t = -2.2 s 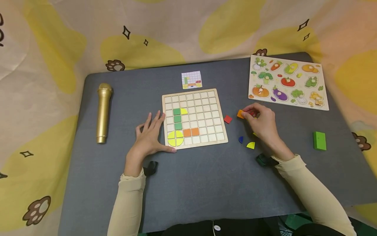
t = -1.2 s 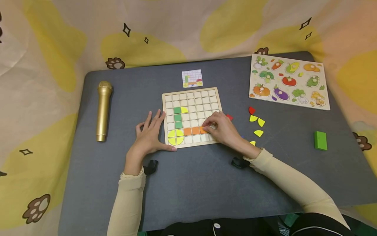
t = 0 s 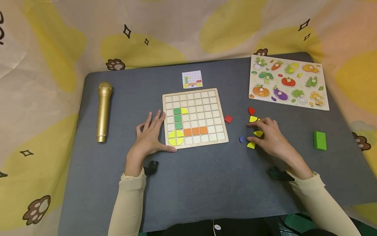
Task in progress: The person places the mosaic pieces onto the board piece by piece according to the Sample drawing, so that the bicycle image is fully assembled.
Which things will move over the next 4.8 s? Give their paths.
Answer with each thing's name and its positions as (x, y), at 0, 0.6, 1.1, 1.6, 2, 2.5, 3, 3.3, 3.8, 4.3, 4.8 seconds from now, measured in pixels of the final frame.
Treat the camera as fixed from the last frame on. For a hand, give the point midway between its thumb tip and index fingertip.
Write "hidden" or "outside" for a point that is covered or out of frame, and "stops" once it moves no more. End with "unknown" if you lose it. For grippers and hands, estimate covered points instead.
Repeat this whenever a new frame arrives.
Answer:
yellow quarter-circle tile: (259, 134) (252, 131) (220, 128) (212, 130) stops
yellow quarter-circle tile: (252, 146) (252, 146) (252, 146) (252, 146) (252, 146) (252, 146) (252, 144) (254, 144) (231, 131) (219, 129) (219, 129)
right hand: (246, 133) (248, 132) (218, 128) (209, 129) (211, 129) (238, 135) (252, 144) (250, 144) (230, 130) (216, 128) (221, 128)

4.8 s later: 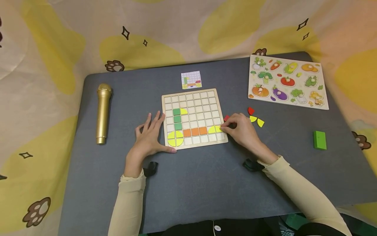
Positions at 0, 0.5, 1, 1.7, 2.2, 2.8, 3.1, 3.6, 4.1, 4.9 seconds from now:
yellow quarter-circle tile: (260, 123) (260, 123) (260, 121) (245, 119) (215, 133) (212, 137) stops
yellow quarter-circle tile: (253, 119) (253, 119) (253, 119) (253, 119) (253, 119) (253, 119) (253, 119) (253, 119) (253, 119) (226, 130)
right hand: (220, 128) (248, 120) (259, 123) (245, 120) (215, 132) (211, 136) (219, 132) (247, 123) (251, 120) (228, 129)

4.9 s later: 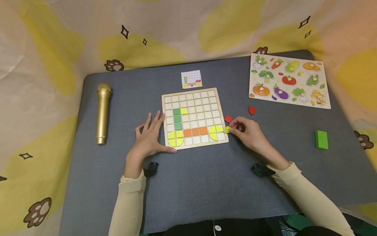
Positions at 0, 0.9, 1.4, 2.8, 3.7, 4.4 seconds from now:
yellow quarter-circle tile: (227, 130) (220, 136) stops
red square tile: (229, 119) (229, 119) (229, 119) (217, 121) stops
red quarter-circle tile: (252, 111) (252, 111) (252, 111) (252, 111) (252, 111) (225, 113)
right hand: (228, 129) (220, 133) (232, 123) (216, 119) (250, 112) (222, 115)

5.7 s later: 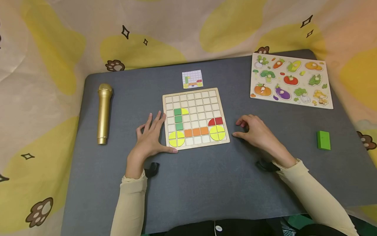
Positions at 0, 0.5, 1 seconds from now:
small blue semicircle tile: hidden (242, 137) (216, 132)
right hand: (233, 130) (239, 139) (213, 135)

